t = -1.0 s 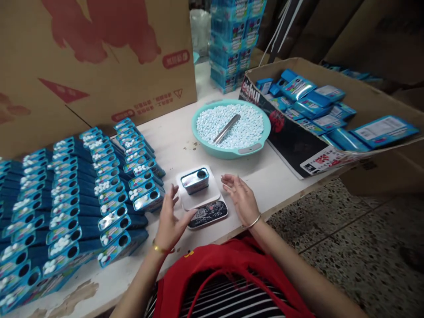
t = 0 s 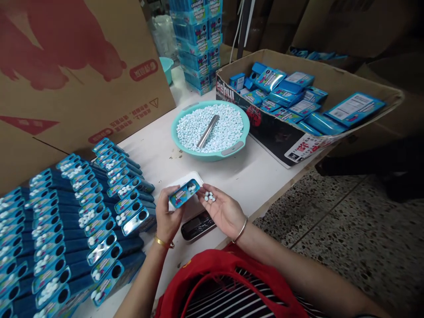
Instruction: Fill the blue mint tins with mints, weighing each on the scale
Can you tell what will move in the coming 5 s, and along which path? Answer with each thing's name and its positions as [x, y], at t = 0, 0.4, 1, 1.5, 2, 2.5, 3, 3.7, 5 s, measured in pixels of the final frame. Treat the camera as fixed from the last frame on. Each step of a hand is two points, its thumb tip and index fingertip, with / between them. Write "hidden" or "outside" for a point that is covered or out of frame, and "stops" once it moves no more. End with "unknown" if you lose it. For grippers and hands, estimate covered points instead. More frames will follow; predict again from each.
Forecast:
blue mint tin: [184, 193] [182, 191] [182, 193] [182, 193] [182, 193] [136, 127] [138, 125] stops
blue mint tin: [138, 222] [138, 222] [138, 222] [138, 222] [138, 222] [138, 222] [138, 222] [143, 225] [173, 196]
handful of white mints: [210, 197] [222, 202] [224, 202] hidden hidden hidden hidden hidden [221, 185]
left hand: [184, 200]/[180, 190] [188, 199]/[175, 184] [131, 219]/[128, 214] [141, 222]/[142, 216] [183, 207]/[173, 184] [137, 127]/[134, 121] [142, 126]/[138, 118] [151, 222]/[144, 229] [158, 223]/[159, 216]
right hand: [211, 188]/[209, 186] [221, 195]/[219, 193] [224, 198]/[221, 197] [186, 180]/[185, 181] [192, 172]/[191, 169] [218, 191]/[215, 197] [220, 191]/[217, 195] [221, 194]/[220, 196] [210, 189]/[213, 189]

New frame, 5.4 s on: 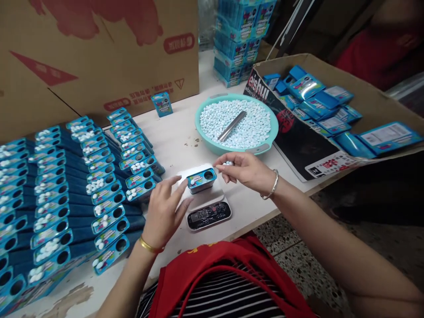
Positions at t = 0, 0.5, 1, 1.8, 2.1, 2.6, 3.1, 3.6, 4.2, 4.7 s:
blue mint tin: [201, 180] [201, 180] [205, 174] [166, 102] [168, 106] stops
blue mint tin: [143, 190] [143, 190] [143, 190] [143, 190] [151, 191] [205, 177] stops
left hand: [189, 199]/[190, 183] [208, 186]/[209, 168] [205, 181]/[201, 167] [164, 117]/[162, 110] [154, 194]/[147, 194] [209, 180]/[201, 184] [206, 170]/[200, 162] [168, 179]/[167, 173] [195, 181]/[197, 177] [197, 179]/[197, 181]
right hand: [215, 167]/[216, 169] [222, 169]/[222, 170] [236, 175]/[234, 182] [233, 179]/[228, 187] [234, 182]/[231, 187] [247, 192]/[242, 195] [248, 192]/[245, 193] [244, 191]/[242, 190] [227, 180]/[224, 182] [219, 189]/[214, 197]

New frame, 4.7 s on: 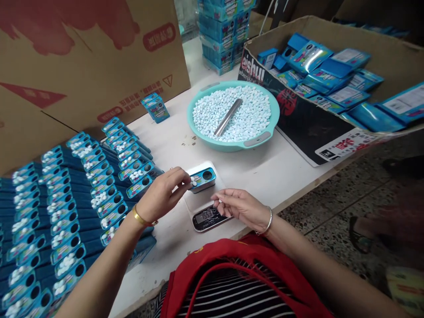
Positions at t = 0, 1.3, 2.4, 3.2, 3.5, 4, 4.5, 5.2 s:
blue mint tin: [202, 179] [166, 121] [159, 113] stops
blue mint tin: [141, 186] [141, 186] [177, 183] [200, 185] [200, 185] [200, 185] [193, 177] [189, 181]
handful of white mints: hidden [246, 192] [251, 200] [254, 194] [256, 191] [229, 186] [219, 190] [222, 195]
left hand: [191, 185]/[192, 187] [165, 125]/[160, 116] [179, 189]/[173, 191] [159, 193]/[155, 186] [160, 201]/[158, 194] [199, 198]/[189, 178] [196, 188]/[202, 182] [192, 193]/[199, 188]
right hand: [216, 192]/[214, 200] [243, 181]/[236, 188] [246, 193]/[244, 193] [248, 200]/[244, 200] [241, 190]/[240, 194] [222, 178]/[221, 184] [219, 175]/[213, 179] [216, 180]/[209, 186]

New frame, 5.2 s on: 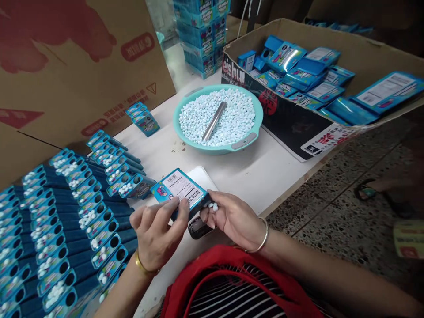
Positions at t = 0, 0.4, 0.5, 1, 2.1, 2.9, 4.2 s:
blue mint tin: [180, 194] [185, 193] [188, 195] [167, 159] [152, 131] stops
blue mint tin: [136, 187] [136, 187] [136, 187] hidden [146, 191] [194, 194] [194, 194]
handful of white mints: [213, 206] [210, 203] [212, 202] [214, 198] [232, 210] [244, 212] [205, 183]
left hand: [184, 206]/[190, 201] [187, 205]/[188, 197] [189, 204]/[189, 195] [169, 165]/[162, 155] [152, 190]/[149, 194] [162, 182]/[158, 178] [184, 214]/[186, 209]
right hand: [206, 191]/[199, 198] [208, 192]/[203, 196] [207, 190]/[203, 195] [212, 194]/[206, 193] [227, 201]/[222, 203] [241, 205]/[234, 205] [199, 187]/[193, 189]

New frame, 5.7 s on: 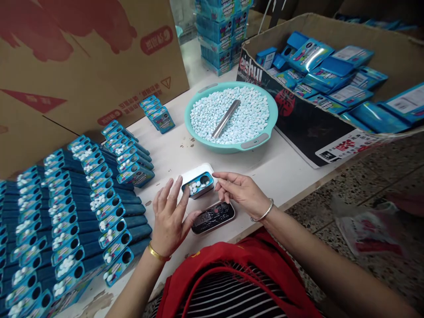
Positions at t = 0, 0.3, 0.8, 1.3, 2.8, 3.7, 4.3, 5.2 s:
blue mint tin: [199, 185] [199, 185] [199, 185] [201, 181] [163, 125] stops
blue mint tin: [134, 175] [134, 175] [134, 175] [134, 175] [149, 179] [194, 187] stops
left hand: [197, 210]/[194, 189] [205, 198]/[206, 180] [196, 192]/[194, 173] [205, 190]/[202, 174] [152, 181]/[149, 184] [164, 194]/[157, 190] [166, 197]/[162, 195] [165, 213]/[163, 210]
right hand: [217, 181]/[212, 177] [215, 181]/[209, 176] [199, 173]/[194, 166] [218, 168]/[211, 162] [233, 188]/[231, 197] unknown

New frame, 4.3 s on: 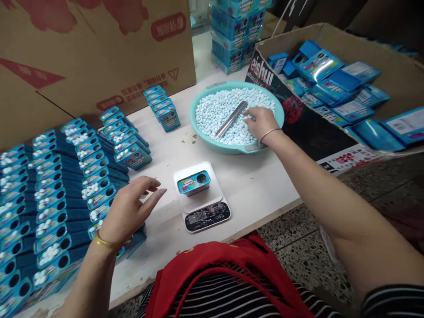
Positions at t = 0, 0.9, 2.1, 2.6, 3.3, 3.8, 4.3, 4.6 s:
blue mint tin: [193, 184] [193, 184] [193, 184] [194, 182] [172, 124] stops
blue mint tin: [133, 156] [133, 156] [133, 156] [133, 156] [133, 156] [150, 164] [206, 180] [200, 182]
handful of white mints: [250, 117] hidden [234, 181] [228, 190] [234, 198] [236, 204] [254, 212] [252, 206]
left hand: [166, 190]/[161, 188] [163, 206]/[160, 204] [170, 204]/[167, 203] [196, 197]/[189, 177] [160, 128]/[154, 119] [154, 164]/[151, 166] [206, 183]/[201, 178] [159, 186]/[152, 179]
right hand: [245, 120]/[243, 116] [199, 184]/[196, 180] [222, 170]/[219, 174] [220, 178]/[218, 183] [227, 186]/[223, 193] [230, 192]/[226, 197] [248, 202]/[244, 198] [244, 201]/[241, 198]

